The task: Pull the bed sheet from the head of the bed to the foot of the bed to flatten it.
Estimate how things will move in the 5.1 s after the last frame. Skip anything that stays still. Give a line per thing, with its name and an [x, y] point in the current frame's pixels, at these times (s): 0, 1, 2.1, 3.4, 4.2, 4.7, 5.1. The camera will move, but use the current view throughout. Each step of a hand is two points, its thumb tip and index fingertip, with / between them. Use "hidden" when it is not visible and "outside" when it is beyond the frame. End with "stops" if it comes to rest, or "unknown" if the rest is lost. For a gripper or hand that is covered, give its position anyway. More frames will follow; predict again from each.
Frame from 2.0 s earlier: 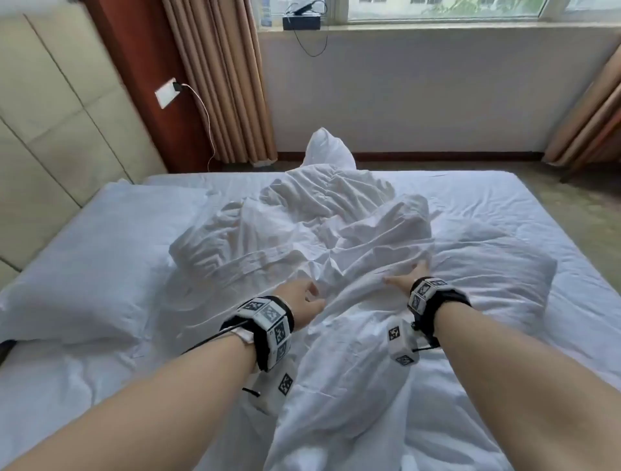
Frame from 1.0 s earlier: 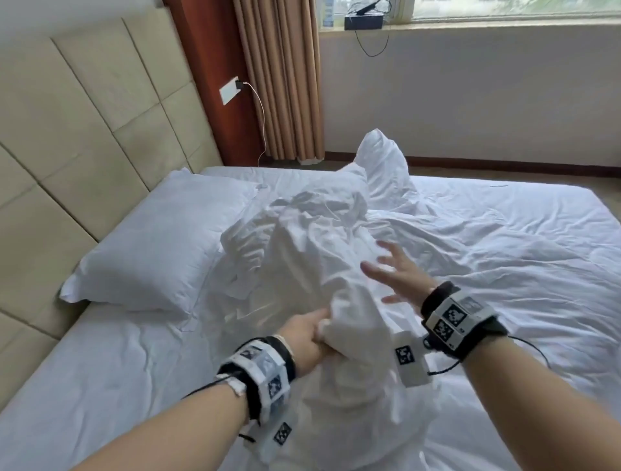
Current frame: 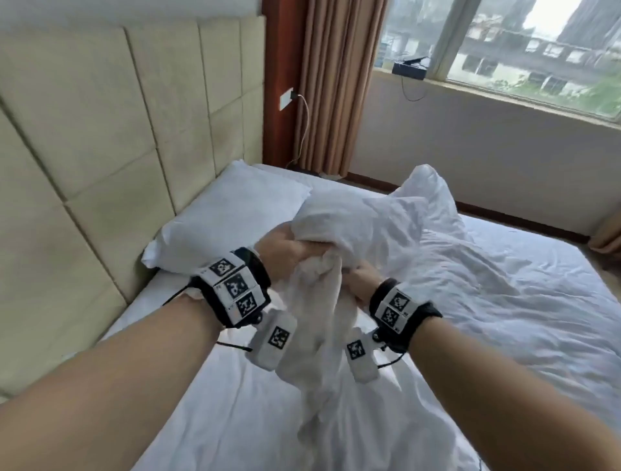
white duvet (bed sheet): [374, 291] [337, 308] [448, 380] [617, 416] [620, 410] outside outside
left hand: [331, 248]/[338, 246] [211, 331]/[200, 331] outside outside outside outside outside
right hand: [320, 275]/[321, 268] [273, 332]/[266, 326] outside outside outside outside outside

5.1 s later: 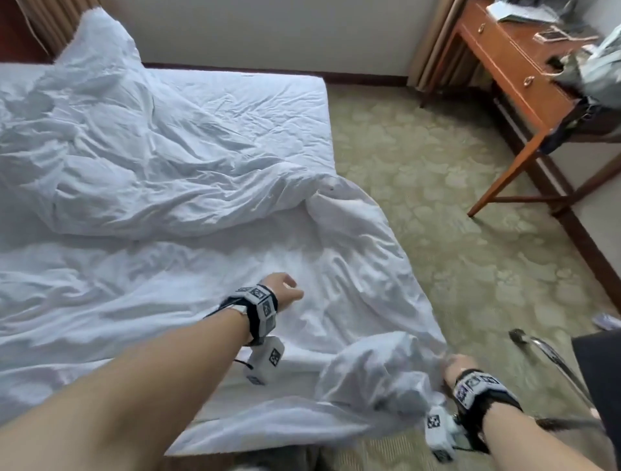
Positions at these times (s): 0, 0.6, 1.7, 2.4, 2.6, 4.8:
white duvet (bed sheet): [175, 248] [198, 208] [232, 112] [234, 63] [215, 84] outside
left hand: [304, 295]/[295, 291] [315, 256]/[311, 261] [289, 117]/[287, 155] [326, 78]/[324, 81] [263, 119]/[262, 160] [311, 25]/[308, 30]
right hand: [441, 371]/[442, 368] [396, 260]/[390, 261] [368, 144]/[358, 155] [319, 84]/[320, 86] [326, 70]/[325, 71] [326, 14]/[323, 16]

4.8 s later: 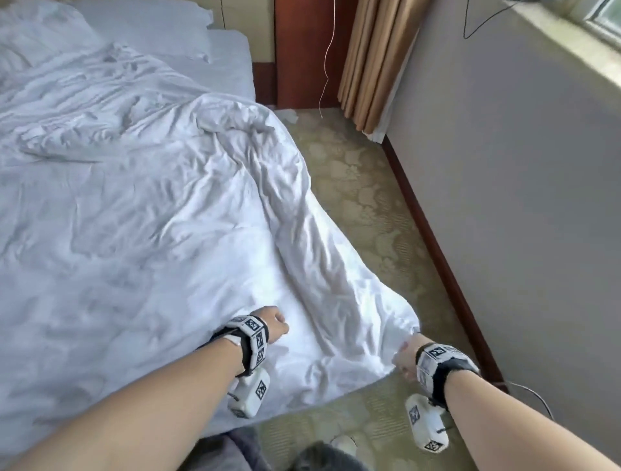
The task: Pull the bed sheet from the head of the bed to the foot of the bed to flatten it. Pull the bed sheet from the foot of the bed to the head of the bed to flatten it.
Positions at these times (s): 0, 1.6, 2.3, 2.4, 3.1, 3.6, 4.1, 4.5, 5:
white duvet (bed sheet): [146, 243] [152, 37] [102, 43] [99, 28] [155, 23] [126, 18] outside outside outside
left hand: [286, 329]/[284, 324] [283, 76]/[283, 76] [185, 93]/[180, 110] [181, 82]/[180, 93] [211, 28]/[216, 44] [173, 35]/[184, 65] [204, 2]/[202, 13] [168, 11]/[177, 10] outside
right hand: [395, 363]/[397, 356] [317, 61]/[315, 67] [228, 31]/[228, 31] [218, 26]/[218, 27] [207, 9]/[208, 8] [207, 0]/[207, 4] [183, 13]/[175, 21] outside outside

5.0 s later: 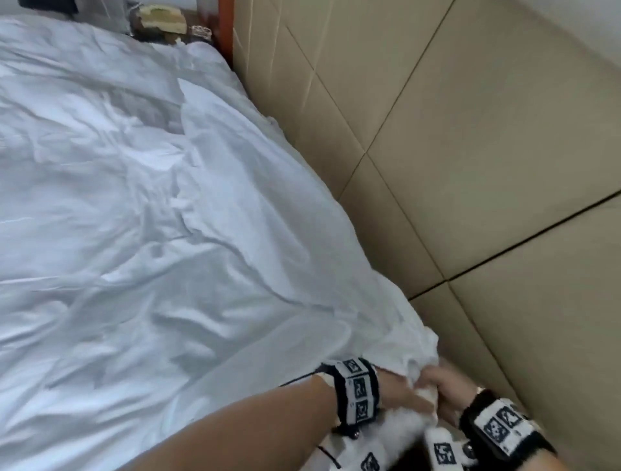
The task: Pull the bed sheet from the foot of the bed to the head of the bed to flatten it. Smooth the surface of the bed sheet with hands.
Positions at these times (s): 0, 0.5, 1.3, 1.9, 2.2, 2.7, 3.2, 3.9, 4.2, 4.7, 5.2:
white duvet (bed sheet): [155, 243] [109, 233] [97, 191] [93, 220] [101, 272] [106, 333] [89, 248] [57, 250] [33, 260] outside outside
left hand: [439, 415]/[427, 406] [270, 319]/[261, 308] [178, 292]/[175, 290] [189, 314]/[181, 314] [167, 431]/[149, 403] outside [124, 363]/[114, 326] [115, 310]/[104, 281] [31, 295]/[19, 289] outside outside
right hand: [409, 391]/[400, 382] [299, 306]/[297, 307] [277, 194]/[310, 187] [230, 242]/[229, 225] [217, 429]/[189, 384] [263, 455]/[266, 453] [165, 249]/[168, 230] [103, 321]/[110, 318] [58, 306]/[54, 270] outside/[9, 274] outside

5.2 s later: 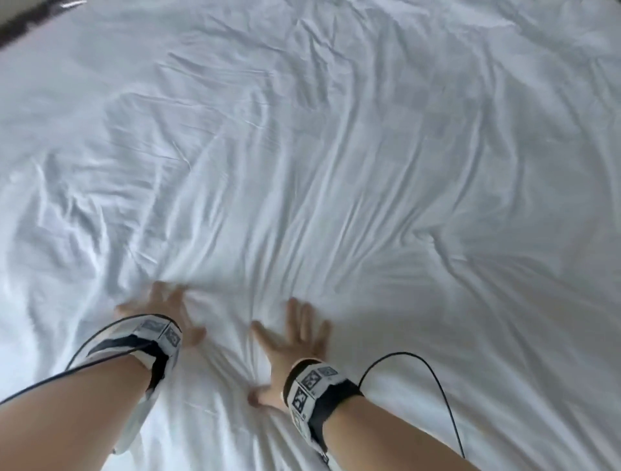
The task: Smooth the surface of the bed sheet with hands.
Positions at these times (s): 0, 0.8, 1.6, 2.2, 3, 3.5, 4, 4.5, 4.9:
white duvet (bed sheet): [320, 214] [277, 170] [145, 151] [125, 123] [83, 111] [38, 100] [102, 112] [144, 76] [145, 31]
left hand: [205, 330]/[186, 295] [165, 211]/[134, 187] [102, 215]/[101, 177] [32, 218]/[8, 164] outside/[2, 124] outside [14, 75]/[27, 71] [94, 92]/[129, 75] [97, 69]/[127, 44]
right hand: [253, 401]/[255, 319] [367, 167]/[388, 165] [83, 278]/[106, 216] [208, 139]/[249, 131] outside [6, 147]/[48, 140] outside/[12, 113] [124, 140]/[160, 147] [109, 60]/[152, 58]

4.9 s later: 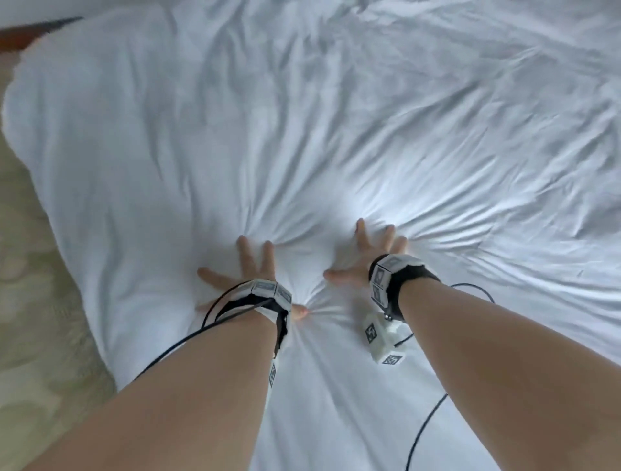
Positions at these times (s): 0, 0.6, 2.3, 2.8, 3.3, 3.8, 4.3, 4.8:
white duvet (bed sheet): [349, 194] [448, 137] [329, 21] [338, 40] [360, 7] outside [443, 42] [462, 43]
left hand: [311, 308]/[267, 241] [326, 195]/[318, 172] [230, 34]/[253, 17] [233, 55]/[257, 29] [262, 38]/[270, 36] outside/[321, 2] [361, 16]/[396, 17] [364, 15]/[387, 17]
right hand: [324, 278]/[358, 220] [325, 270]/[366, 210] [171, 95]/[186, 86] [347, 74]/[377, 105] [305, 11]/[338, 36] [271, 32]/[319, 53] [337, 55]/[358, 63] [387, 25]/[427, 38]

